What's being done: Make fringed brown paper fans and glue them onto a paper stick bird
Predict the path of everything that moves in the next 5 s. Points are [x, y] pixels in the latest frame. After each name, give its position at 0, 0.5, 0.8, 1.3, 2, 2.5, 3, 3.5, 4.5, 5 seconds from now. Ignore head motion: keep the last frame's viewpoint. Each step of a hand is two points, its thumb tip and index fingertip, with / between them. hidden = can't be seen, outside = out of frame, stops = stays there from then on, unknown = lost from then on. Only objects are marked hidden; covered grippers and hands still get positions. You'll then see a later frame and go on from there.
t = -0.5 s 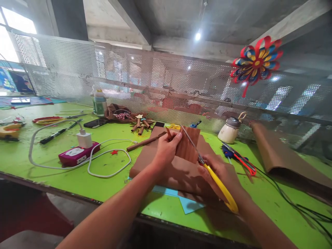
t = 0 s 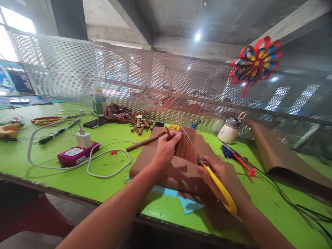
large scissors with yellow and red handles: [209, 173] [209, 173] [209, 173] [230, 178] [252, 183] [250, 178] [258, 177] stops
pleated brown paper fan: [185, 145] [187, 146] [187, 147] [188, 152] [192, 169] [193, 171] [194, 158] [197, 161] [200, 164] [199, 163]
pleated brown paper fan: [169, 133] [169, 134] [169, 134] [172, 138] [182, 148] [184, 150] [179, 143] [184, 150] [187, 155] [186, 154]
brown paper offcut: hidden hidden hidden [200, 154] [213, 164] [231, 167] [251, 171] stops
left hand: [183, 135]/[180, 141] [185, 137]/[182, 143] [185, 137]/[182, 144] [187, 143]/[182, 148] [194, 156]/[188, 159] [197, 158]/[189, 161] [192, 149]/[188, 155] [194, 155]/[191, 160] [196, 156]/[192, 161] [194, 155]/[191, 158]
right hand: [199, 166]/[196, 166] [198, 164]/[200, 171] [197, 164]/[201, 172] unknown

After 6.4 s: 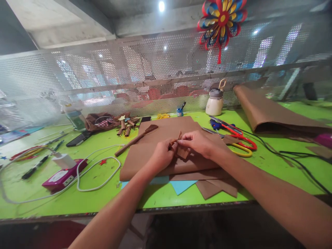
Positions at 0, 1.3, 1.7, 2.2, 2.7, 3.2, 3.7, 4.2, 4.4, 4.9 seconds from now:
pleated brown paper fan: [182, 147] [180, 142] [177, 141] [179, 138] [182, 134] [183, 132] [179, 133] [182, 134] stops
pleated brown paper fan: [171, 144] [172, 143] [170, 143] [172, 143] [170, 141] [169, 141] [170, 142] [174, 147] [175, 146] [168, 134]
left hand: [177, 145]/[180, 146] [179, 145]/[184, 143] [178, 145]/[181, 139] [181, 145]/[183, 138] [181, 143]/[182, 137] [180, 142]/[179, 149] [177, 143]/[175, 150] [175, 149]/[178, 146] [175, 149]/[177, 146] [174, 149]/[176, 137]
right hand: [177, 143]/[182, 147] [177, 144]/[181, 147] [177, 145]/[181, 148] [178, 143]/[181, 146] [177, 141]/[181, 143] [179, 137]/[183, 138] [194, 120]/[196, 123] [177, 139]/[178, 141] stops

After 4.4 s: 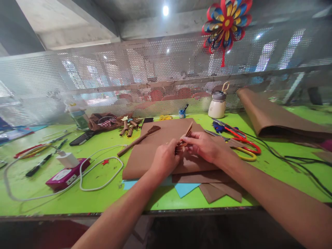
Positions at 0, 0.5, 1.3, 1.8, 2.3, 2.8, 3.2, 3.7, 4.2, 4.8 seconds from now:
pleated brown paper fan: [178, 147] [172, 135] [176, 137] [178, 138] [178, 140] [173, 135] [172, 137] [178, 144] [175, 143] [173, 141]
left hand: [178, 150]/[180, 147] [178, 150]/[180, 138] [182, 146]/[182, 144] [182, 147]/[180, 143] [178, 147]/[175, 146] [177, 142]/[174, 142] [180, 141]/[180, 145] [182, 146]/[180, 152] [180, 144]/[179, 151] [179, 144]/[176, 149]

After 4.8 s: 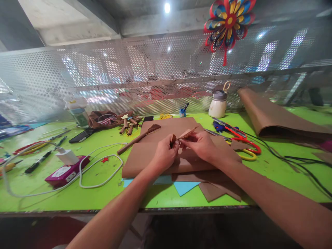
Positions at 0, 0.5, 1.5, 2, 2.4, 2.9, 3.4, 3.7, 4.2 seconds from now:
left hand: [179, 142]/[176, 147] [179, 144]/[177, 145] [181, 144]/[178, 147] [183, 143]/[181, 147] [185, 144]/[183, 148] [184, 144]/[187, 144] [185, 145]/[186, 145] [185, 145]/[185, 148] [183, 142]/[187, 146]
right hand: [180, 141]/[180, 141] [182, 143]/[177, 145] [178, 142]/[177, 141] [185, 140]/[177, 139] [186, 132]/[183, 137] [190, 127]/[180, 135] [182, 136]/[179, 140] [184, 136]/[181, 140] [182, 139]/[178, 140]

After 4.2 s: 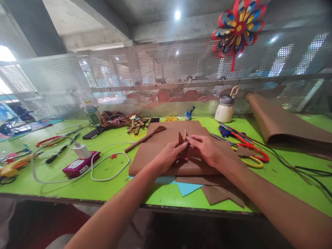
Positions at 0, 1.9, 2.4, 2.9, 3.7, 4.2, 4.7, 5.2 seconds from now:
pleated brown paper fan: [185, 136] hidden hidden hidden [183, 127] [179, 134] [175, 138] [173, 137]
pleated brown paper fan: [181, 138] hidden hidden [186, 116] [180, 127] [175, 133] [171, 137] [170, 137]
brown paper stick bird with yellow string: [145, 138] hidden hidden [197, 114] [194, 140] [187, 140] [182, 146] [181, 145]
right hand: [187, 140]/[184, 142] [185, 154]/[184, 153] [185, 154]/[184, 153] [188, 146]/[188, 150] [199, 129]/[194, 133] [197, 132]/[192, 136] [191, 138]/[191, 142] [241, 126]/[240, 131]

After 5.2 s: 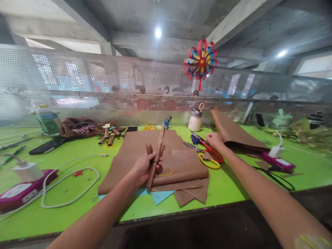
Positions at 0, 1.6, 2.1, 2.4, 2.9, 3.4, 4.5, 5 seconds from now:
blue hot glue gun: [196, 140] [196, 140] [194, 139] [193, 137] [183, 118] [169, 132] [171, 143] [171, 142]
slim red-handled scissors: [205, 142] [207, 127] hidden hidden hidden [186, 130] stops
left hand: [158, 153]/[161, 157] [157, 153]/[161, 159] [156, 153]/[159, 158] [154, 152]/[158, 157] [153, 150]/[156, 152] [155, 149]/[157, 148] [156, 151]/[160, 152] [156, 151]/[160, 152]
right hand: [207, 137]/[206, 141] [207, 130]/[209, 129] unknown

